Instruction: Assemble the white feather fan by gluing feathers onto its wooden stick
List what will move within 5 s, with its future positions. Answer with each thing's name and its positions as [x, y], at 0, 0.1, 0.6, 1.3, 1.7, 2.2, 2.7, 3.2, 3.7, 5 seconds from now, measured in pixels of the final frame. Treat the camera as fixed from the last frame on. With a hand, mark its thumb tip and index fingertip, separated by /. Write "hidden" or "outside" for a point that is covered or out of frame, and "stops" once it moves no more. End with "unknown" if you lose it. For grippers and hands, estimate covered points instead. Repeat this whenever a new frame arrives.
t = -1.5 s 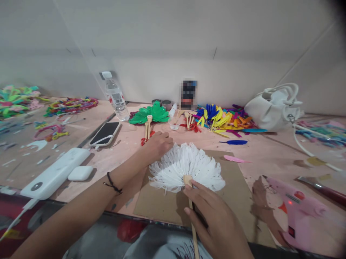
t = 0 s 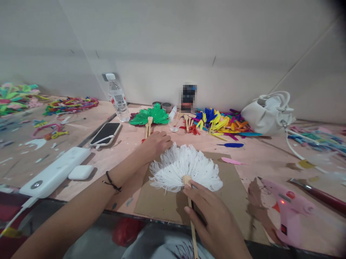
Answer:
left hand: [169, 146]/[169, 147] [169, 146]/[170, 146] [169, 143]/[167, 145] [171, 148]/[171, 148] [171, 148]/[172, 149] [171, 148]/[171, 150] [174, 148]/[175, 149] [194, 176]/[196, 175] [195, 181]/[196, 181] unknown
right hand: [192, 207]/[184, 192] [192, 207]/[184, 192] [191, 207]/[183, 192] [191, 207]/[184, 192] [184, 210]/[182, 191] [192, 207]/[184, 192] [193, 205]/[188, 186] [206, 176]/[201, 173] [204, 179]/[201, 181] [193, 208]/[190, 213]

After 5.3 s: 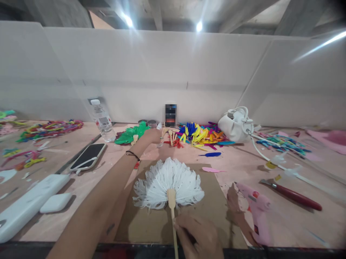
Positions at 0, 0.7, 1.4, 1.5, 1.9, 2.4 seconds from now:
teal tweezers: hidden [163, 169] [172, 206] [175, 202] [184, 198] [184, 200]
right hand: [179, 225]/[177, 233] [185, 205]/[181, 208] [184, 201]/[184, 211] [186, 199]/[185, 208] [192, 198]/[191, 206] [191, 199]/[190, 207]

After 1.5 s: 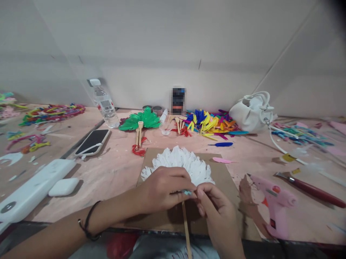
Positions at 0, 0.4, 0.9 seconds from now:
teal tweezers: [187, 193] [197, 189] [196, 191]
left hand: [194, 194]/[197, 195] [193, 189]/[198, 191] [191, 188]/[198, 191]

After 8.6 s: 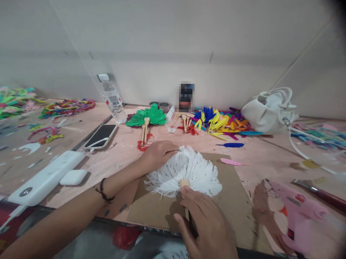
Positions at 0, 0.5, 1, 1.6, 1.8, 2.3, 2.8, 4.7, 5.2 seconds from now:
left hand: [177, 151]/[181, 151] [177, 155]/[179, 157] [180, 157]/[178, 160] [179, 157]/[178, 161] [180, 156]/[177, 162] [180, 156]/[175, 162] stops
right hand: [182, 213]/[180, 203] [183, 211]/[180, 207] [184, 212]/[181, 211] stops

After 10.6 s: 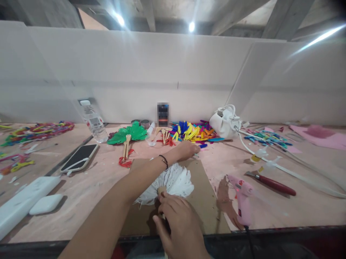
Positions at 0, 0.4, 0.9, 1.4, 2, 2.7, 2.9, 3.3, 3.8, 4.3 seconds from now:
teal tweezers: hidden hidden hidden hidden [163, 154] [160, 196] [159, 201] [159, 204] [162, 213] [162, 218]
left hand: [197, 155]/[199, 149] [177, 136]/[178, 130] [156, 140]/[155, 136] unknown
right hand: [160, 216]/[157, 213] [160, 216]/[156, 208] [160, 217]/[156, 214] [160, 217]/[157, 216] [161, 217]/[157, 215] [179, 193]/[176, 193] [177, 194]/[173, 197] [178, 196]/[174, 199] [178, 196]/[175, 204] [179, 198]/[178, 206]

